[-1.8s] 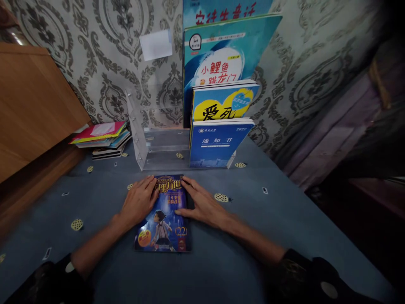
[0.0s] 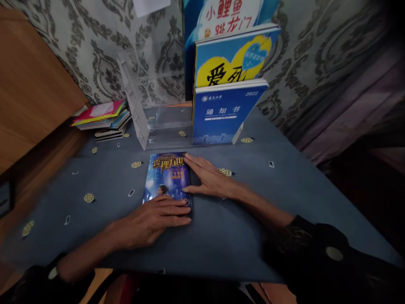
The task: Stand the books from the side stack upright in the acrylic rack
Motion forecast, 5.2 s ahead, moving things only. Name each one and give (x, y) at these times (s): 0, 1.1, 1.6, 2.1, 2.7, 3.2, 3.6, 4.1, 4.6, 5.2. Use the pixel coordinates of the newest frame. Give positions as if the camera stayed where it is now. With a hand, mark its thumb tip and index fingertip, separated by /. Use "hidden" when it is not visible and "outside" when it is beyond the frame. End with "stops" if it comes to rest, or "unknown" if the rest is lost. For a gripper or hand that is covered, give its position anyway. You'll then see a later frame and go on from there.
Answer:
dark blue Charlie IX paperback: (167, 182) (166, 189) (171, 192) (191, 173) (205, 151) (237, 96) (234, 102) (221, 117) stops
left hand: (166, 220)/(191, 222) (148, 188)/(153, 175) (155, 161)/(162, 163) (161, 154)/(168, 143) (176, 161)/(174, 148) (205, 111)/(202, 97) (207, 118)/(206, 109) (200, 120)/(196, 96) (198, 118)/(197, 101) (196, 119)/(198, 100)
right hand: (182, 192)/(181, 157) (185, 192)/(181, 171) (185, 191)/(188, 167) (202, 181)/(218, 136) (235, 159)/(233, 137) (265, 102)/(266, 85) (258, 109)/(256, 97) (245, 122)/(243, 109) (242, 124)/(245, 104) (241, 125)/(242, 103)

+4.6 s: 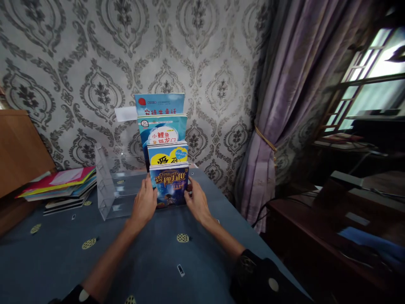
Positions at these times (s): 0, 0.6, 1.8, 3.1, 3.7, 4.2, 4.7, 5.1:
thin pink picture puzzle book: (59, 178) (59, 178) (59, 178) (59, 178) (64, 177) (64, 177) (52, 194) (40, 263)
left hand: (154, 187)/(153, 175) (154, 188)/(154, 174) (152, 186)/(155, 176) (64, 192)/(71, 189) (81, 181)/(85, 176) (86, 179)/(86, 175) (34, 220)/(58, 207) (4, 284)/(24, 264)
right hand: (187, 191)/(186, 176) (186, 191)/(185, 176) (185, 192)/(185, 175) (179, 219)/(176, 213) unknown

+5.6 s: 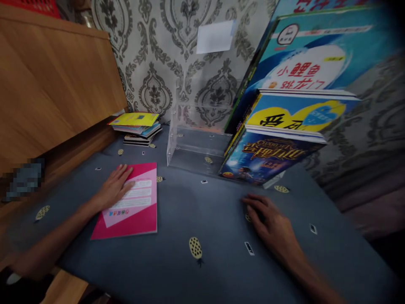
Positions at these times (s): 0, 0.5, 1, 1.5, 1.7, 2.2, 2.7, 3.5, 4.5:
thin pink picture puzzle book: (130, 200) (183, 243) (193, 250) stops
left hand: (132, 182)/(132, 169) (176, 208)/(178, 187) (179, 213)/(185, 194) (187, 217)/(192, 193) (192, 218)/(198, 192) (209, 224)/(212, 198) (215, 219)/(224, 204) (214, 218)/(226, 208) (216, 266)/(234, 265)
right hand: (248, 206)/(239, 203) (192, 215)/(181, 200) (189, 211)/(191, 190) (208, 213)/(207, 190) (209, 213)/(208, 190) (220, 211)/(215, 189) (233, 210)/(226, 192) (234, 207)/(228, 189) (222, 213)/(219, 196)

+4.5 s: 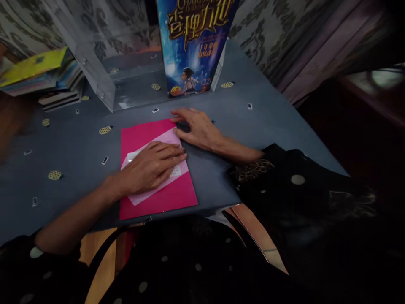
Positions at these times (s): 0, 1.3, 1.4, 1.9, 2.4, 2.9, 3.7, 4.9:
thin pink picture puzzle book: (154, 167) (134, 142) stops
left hand: (175, 166)/(190, 158) (153, 172)/(165, 155) (153, 172)/(165, 154) (116, 127)/(115, 116) (136, 116)/(144, 107) (145, 121)/(158, 111) (147, 183)/(157, 157) (149, 120)/(152, 109)
right hand: (176, 128)/(169, 114) (154, 126)/(145, 121) (153, 127)/(146, 121) (153, 128)/(145, 120) (154, 129)/(147, 120) (155, 129)/(149, 99) (156, 128)/(150, 116) (158, 120)/(150, 95)

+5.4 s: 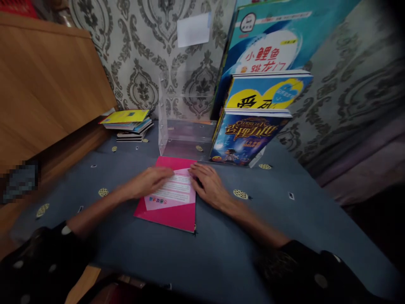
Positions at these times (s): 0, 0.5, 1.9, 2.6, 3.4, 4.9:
thin pink picture puzzle book: (170, 192) (170, 192) (169, 191) (178, 169) (189, 205) (189, 203)
left hand: (169, 180)/(177, 176) (158, 164)/(167, 162) (160, 165)/(159, 160) (160, 147)/(161, 139) (159, 197)/(172, 192) (203, 177)/(217, 173)
right hand: (191, 179)/(185, 171) (145, 214)/(139, 198) (176, 231)/(172, 202) (194, 195)/(189, 193) (211, 188)/(202, 182) (209, 203)/(203, 192)

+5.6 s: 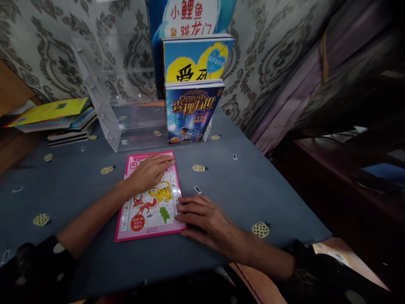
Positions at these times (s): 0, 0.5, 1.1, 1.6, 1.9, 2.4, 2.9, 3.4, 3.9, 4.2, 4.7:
thin pink picture puzzle book: (150, 195) (150, 195) (150, 195) (150, 195) (150, 195) (150, 195) (150, 195) (150, 195) (152, 196) (121, 202) (116, 191)
left hand: (165, 168)/(177, 163) (165, 210)/(182, 204) (168, 240)/(184, 231) (146, 253)/(159, 235) (118, 260)/(130, 240) (116, 260)/(131, 240) (132, 196)/(134, 187) (138, 170)/(140, 163) (138, 170)/(140, 163) (143, 168)/(142, 165) (158, 204)/(156, 183)
right hand: (180, 233)/(173, 221) (181, 235)/(174, 216) (194, 220)/(177, 218) (201, 227)/(175, 222) (195, 227)/(176, 224) (158, 268)/(148, 226) (179, 259)/(163, 220) (171, 224)/(160, 201) (168, 168)/(164, 156) (168, 175)/(159, 164) (168, 180)/(158, 173)

